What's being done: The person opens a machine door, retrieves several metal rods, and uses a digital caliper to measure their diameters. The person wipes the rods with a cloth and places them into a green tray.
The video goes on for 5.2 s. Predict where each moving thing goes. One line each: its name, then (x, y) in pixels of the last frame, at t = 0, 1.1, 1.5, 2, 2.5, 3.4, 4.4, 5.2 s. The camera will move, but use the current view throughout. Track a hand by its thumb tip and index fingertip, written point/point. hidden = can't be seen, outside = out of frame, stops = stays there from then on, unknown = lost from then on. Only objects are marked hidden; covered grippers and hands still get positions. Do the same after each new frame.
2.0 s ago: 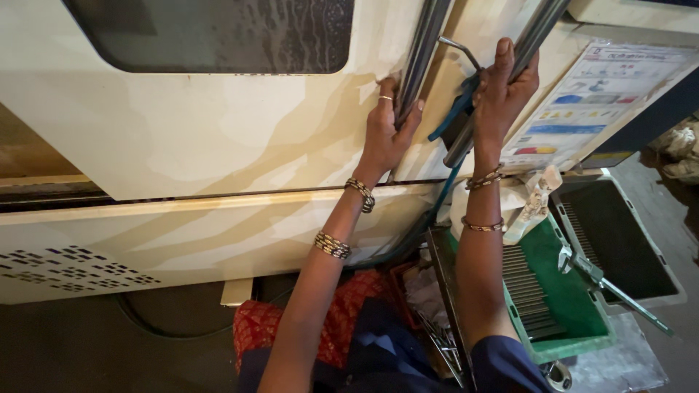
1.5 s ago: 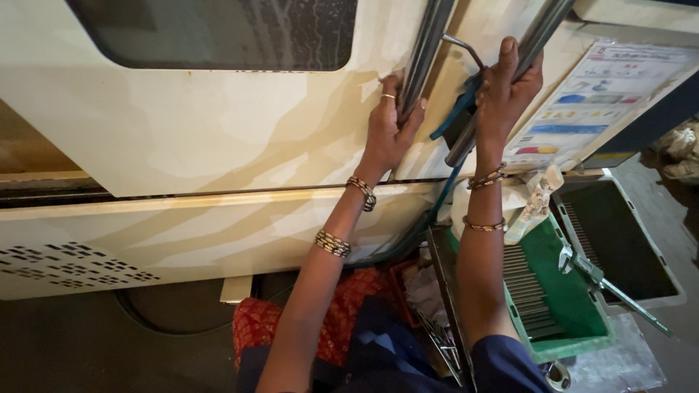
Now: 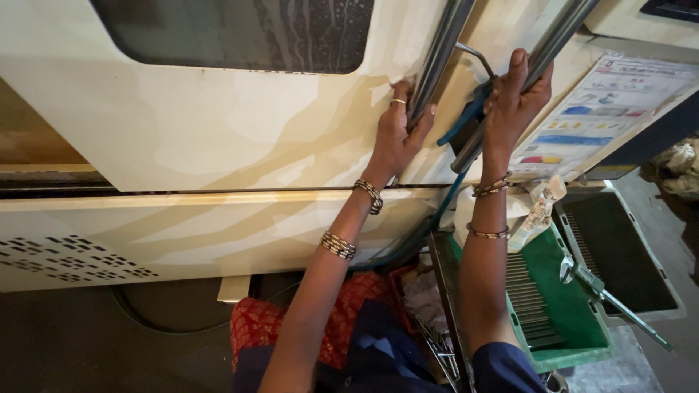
cream sliding machine door with window: (247, 88) (247, 88) (247, 88) (247, 88) (247, 88) (247, 88) (247, 88) (160, 76)
left hand: (433, 109)/(413, 80) (428, 108)/(410, 79) (429, 106)/(409, 77) (429, 105)/(409, 73) (426, 105)/(407, 77) (430, 102)/(409, 71) (433, 100)/(412, 67) (369, 82)/(358, 63)
right hand: (519, 59)/(513, 67) outside outside outside outside outside outside outside

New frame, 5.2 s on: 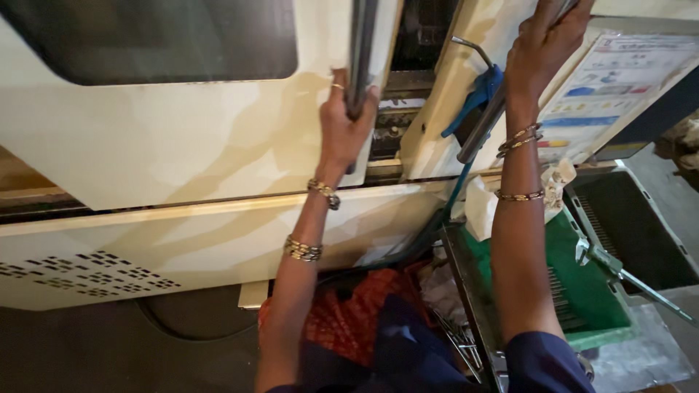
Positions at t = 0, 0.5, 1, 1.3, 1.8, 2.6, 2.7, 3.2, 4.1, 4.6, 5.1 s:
cream sliding machine door with window: (191, 100) (102, 101) (19, 111) (5, 107) stops
left hand: (374, 89)/(363, 73) outside outside/(122, 6) outside/(93, 18) outside/(61, 20) (28, 0)/(50, 45) (29, 3)/(50, 48) (35, 7)/(50, 40) (34, 5)/(48, 37) outside/(45, 49) outside/(39, 42)
right hand: outside (546, 6)/outside (278, 4)/(285, 1) outside outside outside outside outside outside outside outside

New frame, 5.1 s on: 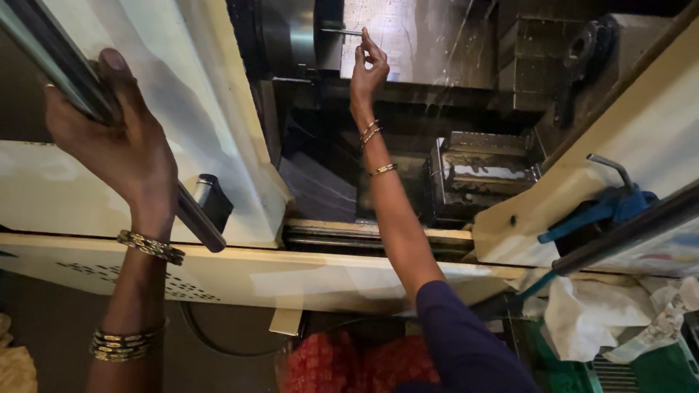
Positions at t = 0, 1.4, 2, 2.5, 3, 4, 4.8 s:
cream sliding machine door with window: (85, 150) (85, 150) (85, 150) (259, 201) (326, 194) (351, 194) (465, 291)
left hand: (110, 59)/(119, 98) (126, 55)/(127, 75) (187, 92)/(186, 110) (295, 122)/(291, 134) (443, 152)/(427, 152) (531, 179)/(515, 167) (500, 174)/(464, 136)
right hand: (356, 36)/(365, 14) (329, 88)/(344, 48) (577, 202)/(580, 196) outside unknown

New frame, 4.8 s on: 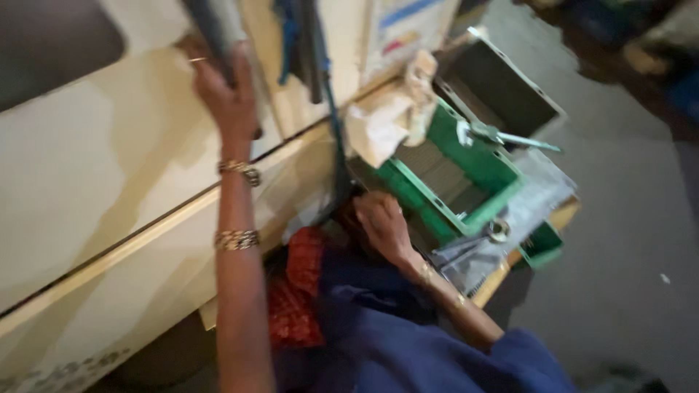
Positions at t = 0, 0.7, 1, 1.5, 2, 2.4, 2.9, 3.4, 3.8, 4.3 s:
bunch of thin metal rods: (457, 253) (460, 254) (452, 254) (452, 260) (443, 257) (389, 294) (374, 299) (322, 229) (342, 251) (385, 283)
stained white cloth: (389, 118) (389, 118) (389, 118) (389, 118) (389, 118) (389, 118) (383, 124) (407, 143) (342, 240) (417, 180)
left hand: (240, 45)/(184, 26) (242, 137)/(196, 124) (287, 174)/(265, 155) (339, 203)/(333, 190) (362, 214)/(372, 212) (364, 234)/(387, 248) (371, 276)/(384, 277) (337, 234)/(332, 232) (370, 261)/(359, 244) (377, 266)/(354, 235)
right hand: (361, 217)/(360, 211) (462, 265)/(454, 240) (455, 257)/(461, 251) (449, 263)/(456, 254) (432, 268)/(440, 260) (376, 288)/(359, 286) (362, 140)/(359, 113) (432, 134)/(429, 121) (353, 222)/(344, 215) (399, 166)/(401, 149)

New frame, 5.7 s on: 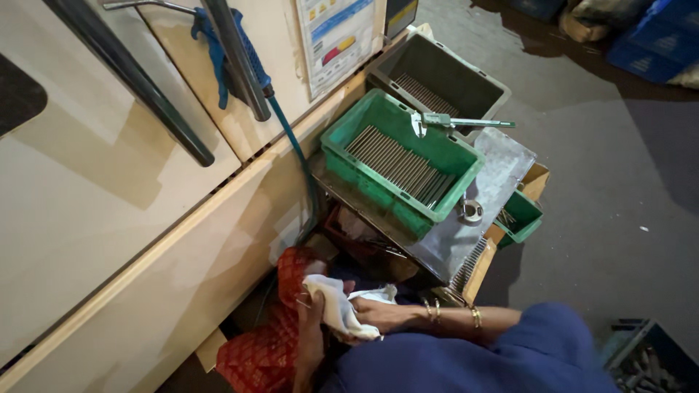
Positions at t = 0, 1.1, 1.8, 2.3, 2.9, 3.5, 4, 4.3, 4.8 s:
bunch of thin metal rods: (330, 311) (327, 326) (317, 316) (319, 311) (296, 242) (276, 270) (291, 261) (294, 258) (285, 257)
stained white cloth: (343, 306) (322, 286) (368, 137) stops
digital caliper: (450, 121) (450, 121) (450, 121) (451, 122) (388, 201) (336, 237) (345, 226) (351, 225) (361, 235)
left hand: (316, 291)/(327, 279) (300, 302)/(311, 290) (307, 299)/(315, 284) (315, 290)/(324, 283) (279, 225)/(295, 215) (274, 247)/(272, 224) (311, 240)/(315, 229) (312, 240)/(317, 249) (303, 239)/(317, 229)
right hand: (350, 330)/(343, 329) (324, 286)/(319, 283) (387, 130)/(398, 98) (438, 132)/(452, 124) (379, 228)/(380, 182) (338, 243)/(331, 207) (350, 234)/(338, 207) (355, 233)/(348, 203) (354, 246)/(349, 216)

